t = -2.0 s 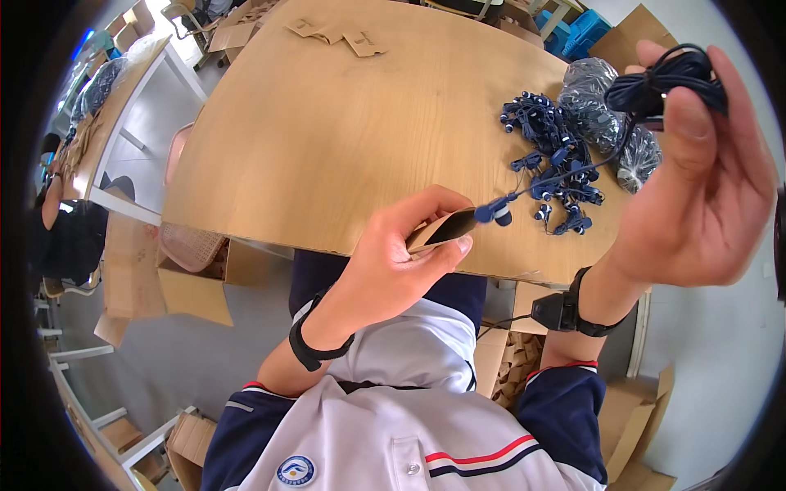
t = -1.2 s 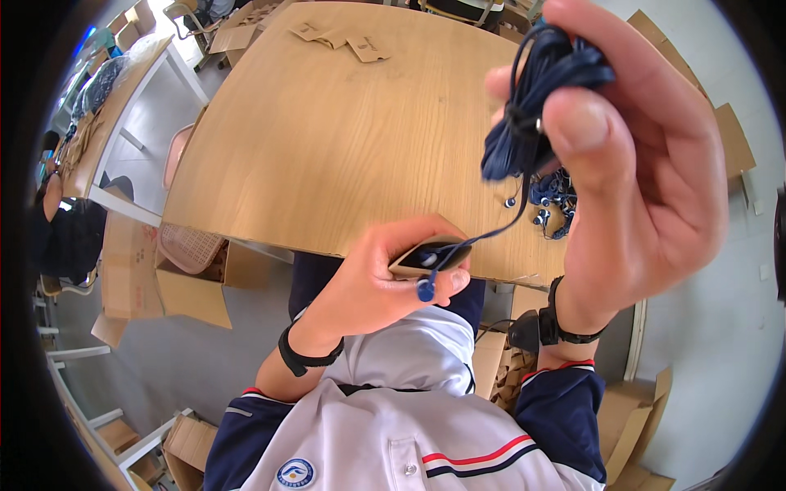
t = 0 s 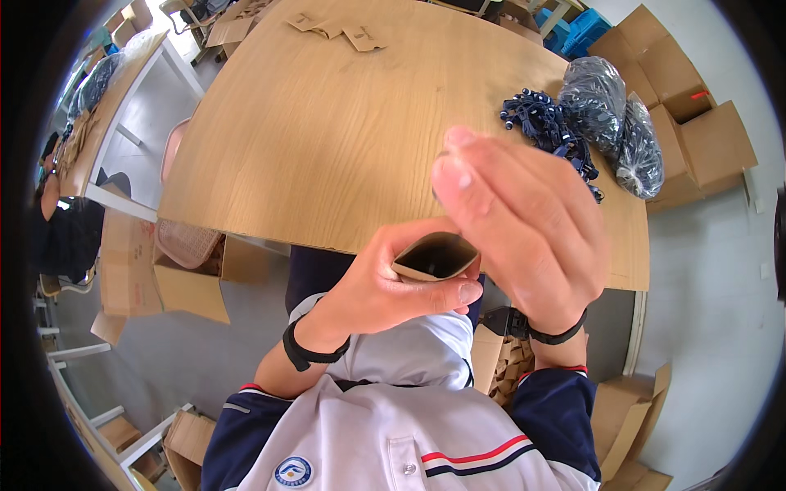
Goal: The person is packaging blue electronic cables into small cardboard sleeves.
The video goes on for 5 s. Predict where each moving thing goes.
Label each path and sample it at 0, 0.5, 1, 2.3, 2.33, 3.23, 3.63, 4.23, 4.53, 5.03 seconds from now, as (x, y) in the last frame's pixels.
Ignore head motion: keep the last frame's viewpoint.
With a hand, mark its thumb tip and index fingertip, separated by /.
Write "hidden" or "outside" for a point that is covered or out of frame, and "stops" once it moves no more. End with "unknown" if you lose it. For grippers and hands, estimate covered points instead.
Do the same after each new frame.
coiled blue earphone cable: (468, 241) (453, 223) (463, 272) hidden hidden hidden hidden hidden hidden hidden
small cardboard sleeve: (436, 259) (431, 244) (440, 256) (429, 196) (434, 193) (489, 216) (491, 270) (505, 300) (539, 257) (528, 251)
left hand: (473, 291)/(479, 260) (469, 262)/(475, 222) (462, 286)/(461, 258) (427, 168)/(465, 175) (425, 158)/(472, 168) (463, 284)/(497, 291) (493, 307)/(469, 262) (529, 307)/(518, 219) (504, 303)/(561, 243) (499, 247)/(514, 245)
right hand: (456, 195)/(462, 168) (475, 219)/(467, 195) (487, 278)/(477, 281) (428, 248)/(463, 188) (430, 245)/(462, 193) (502, 267)/(500, 172) (485, 303)/(456, 268) (457, 299)/(468, 261) (519, 268)/(507, 213) (489, 262)/(528, 201)

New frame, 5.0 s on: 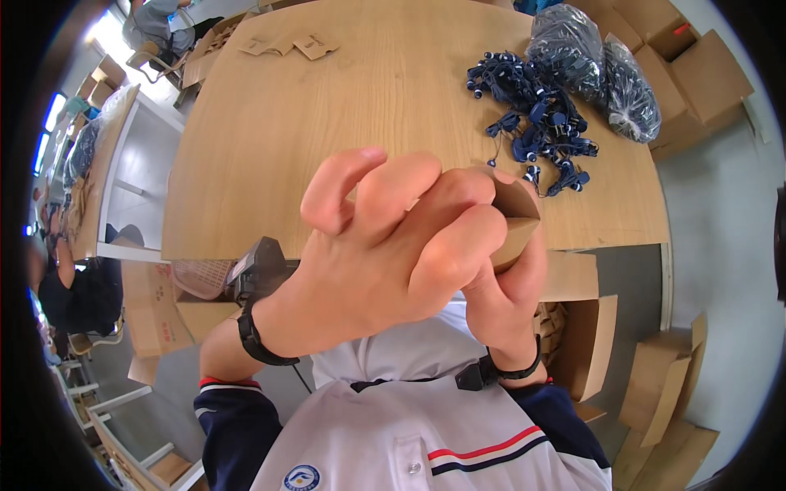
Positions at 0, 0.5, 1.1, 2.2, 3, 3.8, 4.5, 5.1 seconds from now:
small cardboard sleeve: (516, 223) (518, 214) (457, 242) (459, 210) (476, 341) (630, 324) hidden hidden
small cardboard sleeve: (314, 47) (314, 47) (314, 47) (314, 47) (314, 47) (314, 47) (314, 47) (319, 81)
left hand: (466, 227)/(469, 225) (483, 241)/(498, 273) (446, 254)/(481, 211) (430, 205)/(436, 193) (461, 353)/(500, 307) (565, 351)/(626, 276) (213, 107)/(205, 72) (329, 39)/(313, 24)
right hand: (453, 247)/(483, 170) (476, 239)/(488, 171) (473, 231)/(480, 206) (465, 219)/(476, 183) (498, 389)/(460, 355) (358, 327)/(353, 327) (471, 284)/(478, 279) (455, 227)/(466, 223)

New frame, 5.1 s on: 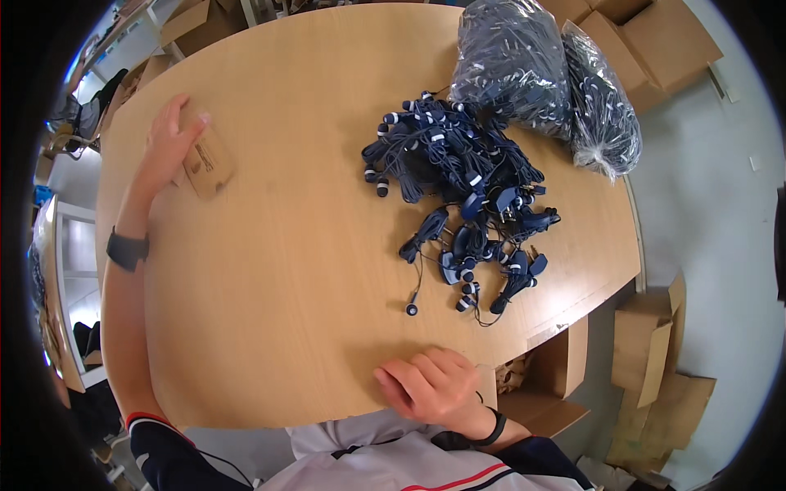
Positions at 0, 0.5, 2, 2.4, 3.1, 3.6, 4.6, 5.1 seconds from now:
small cardboard sleeve: (210, 166) (267, 307) (289, 339) stops
left hand: (201, 119)/(183, 98) (247, 247)/(237, 190) (273, 413)/(263, 384) (269, 411)/(257, 387) (378, 379)/(367, 367) (358, 375)/(359, 368) (339, 377)/(334, 377) (326, 383)/(335, 388)
right hand: (386, 365)/(396, 366) (383, 369)/(392, 367) (496, 200)/(501, 190) (564, 160)/(562, 158) (393, 332)/(398, 341) (444, 323)/(437, 335) (361, 360)/(361, 354) (355, 372)/(368, 375)

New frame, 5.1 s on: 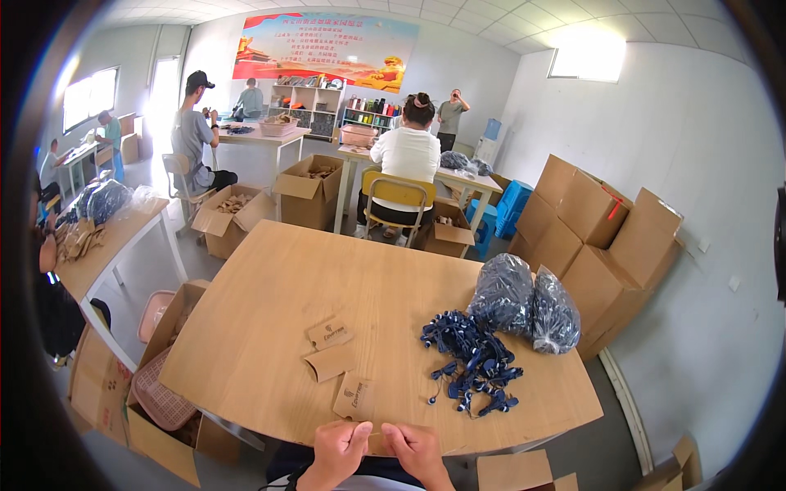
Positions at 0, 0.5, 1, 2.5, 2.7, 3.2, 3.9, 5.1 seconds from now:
left hand: (368, 424)/(363, 442) (371, 420)/(369, 427) (374, 424)/(372, 423) (373, 431)/(367, 426) (371, 432)/(360, 434) (363, 421)/(360, 424) (379, 433)/(361, 432) (378, 424)/(370, 425)
right hand: (387, 428)/(390, 440) (387, 428)/(386, 424) (387, 426)/(390, 423) (384, 425)/(384, 412) (383, 430)/(380, 418) (379, 445)/(377, 433) (368, 441)/(368, 421) (371, 437)/(367, 421)

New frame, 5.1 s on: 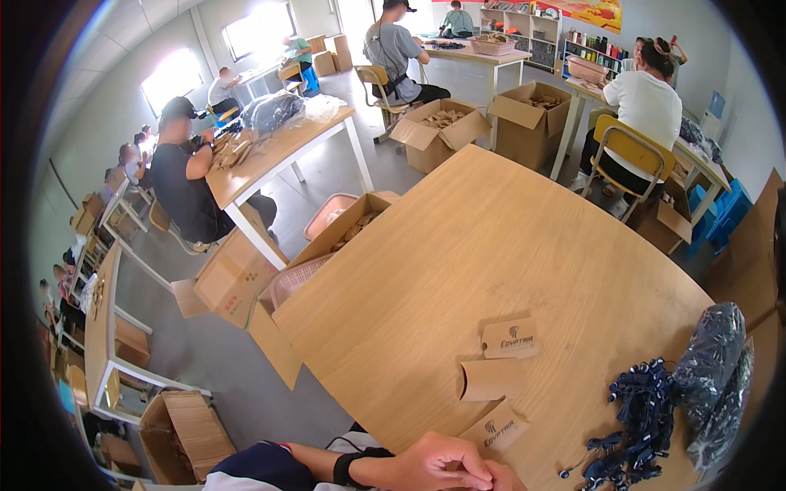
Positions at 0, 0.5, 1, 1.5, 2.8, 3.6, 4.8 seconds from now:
left hand: (487, 486)/(479, 480) (482, 464)/(492, 474) outside/(469, 486) (480, 475)/(483, 476) (489, 472)/(479, 474) (490, 487)/(487, 478) (473, 480)/(479, 476)
right hand: (472, 479)/(483, 463) (476, 478)/(487, 462) (467, 479)/(477, 461) (471, 477)/(479, 463) (485, 478)/(495, 463) (487, 488)/(495, 482) (482, 490)/(494, 487)

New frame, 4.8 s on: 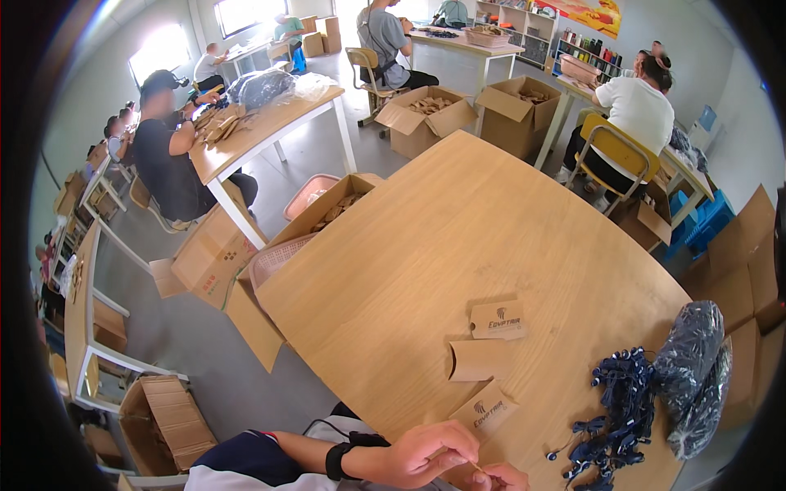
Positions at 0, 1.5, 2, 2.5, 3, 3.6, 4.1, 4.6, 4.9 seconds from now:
thin tan rubber band: (476, 466) (490, 467) (496, 478) (499, 483) (496, 476) (499, 485) (498, 485) hidden hidden
left hand: (466, 460)/(471, 456) (480, 463)/(484, 458) (485, 476)/(479, 468) (486, 481)/(480, 474) (485, 481)/(491, 470) (485, 486)/(484, 478) (480, 481)/(480, 477) (412, 341)/(420, 342) (435, 326)/(461, 289)
right hand: (472, 473)/(482, 470) (483, 472)/(491, 465) (495, 482)/(507, 474) outside/(525, 485) (494, 482)/(505, 475) outside/(517, 484) outside/(520, 487) outside outside

